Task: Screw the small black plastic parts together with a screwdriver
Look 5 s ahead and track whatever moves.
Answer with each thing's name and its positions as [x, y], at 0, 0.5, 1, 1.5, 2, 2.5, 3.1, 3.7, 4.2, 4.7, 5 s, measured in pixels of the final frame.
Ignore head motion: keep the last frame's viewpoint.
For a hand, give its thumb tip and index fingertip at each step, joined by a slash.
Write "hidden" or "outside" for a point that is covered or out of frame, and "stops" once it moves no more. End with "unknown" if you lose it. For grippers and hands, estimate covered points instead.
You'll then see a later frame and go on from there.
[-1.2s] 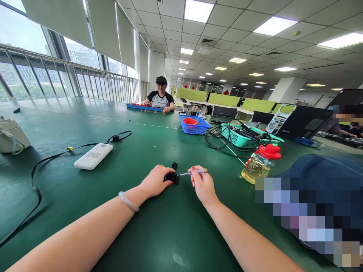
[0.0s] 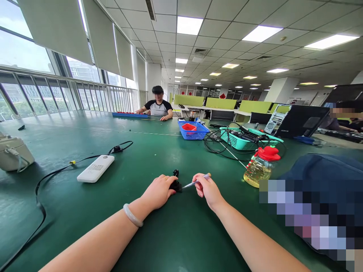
small screwdriver with clear handle: [196, 182] [185, 200] [187, 190] [190, 184] [198, 177] [192, 176] [188, 177] [195, 176] [192, 179] [194, 178] [197, 178]
black plastic housing: [176, 186] [175, 186] [175, 186] [175, 185] [175, 185] [175, 186] [167, 180] [172, 184] [173, 183] [173, 184] [166, 188]
small black pronged plastic insert: [176, 173] [176, 173] [176, 173] [176, 173] [176, 173] [176, 173] [176, 173] [176, 182] [176, 183] hidden hidden
left hand: [175, 190]/[178, 180] [174, 190]/[178, 182] [176, 191]/[178, 183] [175, 190]/[179, 182] [173, 181]/[177, 170] [167, 180]/[168, 178] [168, 182]/[169, 174] [176, 187]/[176, 180] [174, 186]/[176, 182] [174, 186]/[175, 185] [165, 190]/[165, 188]
right hand: [196, 176]/[195, 182] [180, 198]/[177, 203] [183, 187]/[181, 192] [187, 182]/[186, 188] [199, 172]/[196, 176] [191, 177]/[187, 174] [188, 180]/[183, 176] [199, 171]/[194, 175] [195, 173]/[189, 178] [201, 170]/[196, 176] [203, 169]/[197, 175]

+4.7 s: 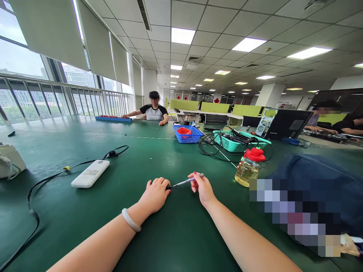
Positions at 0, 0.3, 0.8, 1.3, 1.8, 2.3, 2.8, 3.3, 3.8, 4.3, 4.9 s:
black plastic housing: [167, 187] [161, 191] [91, 191] [81, 201] [79, 201] [80, 198] [79, 199] [78, 199] [81, 198] [83, 193] [86, 193]
small black pronged plastic insert: hidden hidden hidden [78, 188] [76, 191] [79, 194] [81, 194] [81, 194] [65, 191] hidden hidden
left hand: [169, 189]/[170, 188] [160, 193]/[160, 192] [91, 191]/[93, 188] [81, 189]/[80, 183] [73, 190]/[81, 186] [78, 193]/[84, 191] [86, 195]/[83, 188] [77, 199]/[76, 192] [68, 191]/[68, 182] [83, 195]/[93, 184] [86, 195]/[94, 184]

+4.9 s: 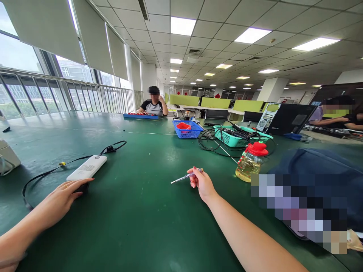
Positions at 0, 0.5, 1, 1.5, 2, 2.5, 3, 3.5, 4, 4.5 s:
small screwdriver with clear handle: [187, 176] [187, 176] [187, 176] [187, 176] [186, 177] [179, 194] [171, 203] [169, 204] [167, 212] [169, 209]
black plastic housing: [82, 189] [80, 192] [79, 191] [89, 189] [164, 191] [165, 186] stops
small black pronged plastic insert: hidden [84, 188] [85, 188] [91, 186] [131, 184] [167, 181] stops
left hand: [81, 190]/[90, 180] [82, 190]/[86, 182] [81, 189]/[85, 183] [87, 190]/[93, 184] [160, 191]/[166, 191] [165, 187]/[169, 181] stops
right hand: [193, 166]/[188, 173] [193, 166]/[188, 173] [193, 167]/[188, 173] [193, 166]/[187, 173] [192, 167]/[187, 173] [169, 196]/[174, 198] [165, 203]/[168, 205] [164, 203]/[167, 206] [160, 213]/[166, 213] [163, 207]/[168, 210]

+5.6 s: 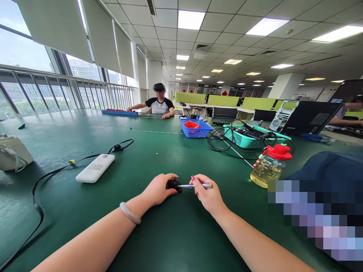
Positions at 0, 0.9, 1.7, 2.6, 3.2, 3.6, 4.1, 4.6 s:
small screwdriver with clear handle: [195, 186] [194, 190] [198, 187] [196, 187] [198, 179] [195, 181] [191, 185] [189, 189]
small black pronged plastic insert: [176, 182] [177, 182] [186, 174] stops
right hand: [192, 177]/[191, 187] [187, 186]/[186, 195] [198, 178]/[192, 189] [190, 182]/[193, 189] [199, 175]/[199, 172] [196, 181]/[195, 171] [193, 187]/[184, 178] [192, 190]/[183, 181]

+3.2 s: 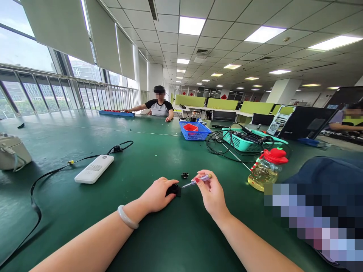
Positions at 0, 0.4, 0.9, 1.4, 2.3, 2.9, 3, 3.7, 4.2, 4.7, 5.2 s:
small screwdriver with clear handle: [196, 181] [193, 183] [189, 187] [187, 191] [187, 192] [186, 192] [185, 192] [185, 193] [185, 193] [184, 194] [186, 190]
right hand: [197, 177]/[197, 175] [194, 183]/[193, 173] [191, 189]/[183, 180] [190, 192]/[181, 183] [188, 193]/[179, 185] [187, 194]/[178, 186] [186, 194]/[178, 186] [186, 194]/[179, 187] [186, 196]/[178, 188] [185, 196]/[177, 190] [188, 192]/[182, 183]

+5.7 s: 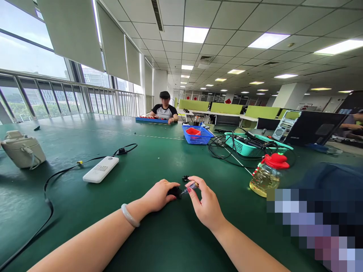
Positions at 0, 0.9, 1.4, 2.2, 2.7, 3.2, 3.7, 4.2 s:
small screwdriver with clear handle: [190, 188] [183, 197] [182, 197] [186, 193] [186, 195] [180, 200] [182, 196] [188, 191]
right hand: [192, 188]/[188, 179] [184, 198]/[180, 197] [183, 198]/[180, 197] [185, 192]/[185, 192] [184, 194]/[183, 195] [181, 201]/[178, 205] [184, 196]/[182, 196] [188, 189]/[186, 189]

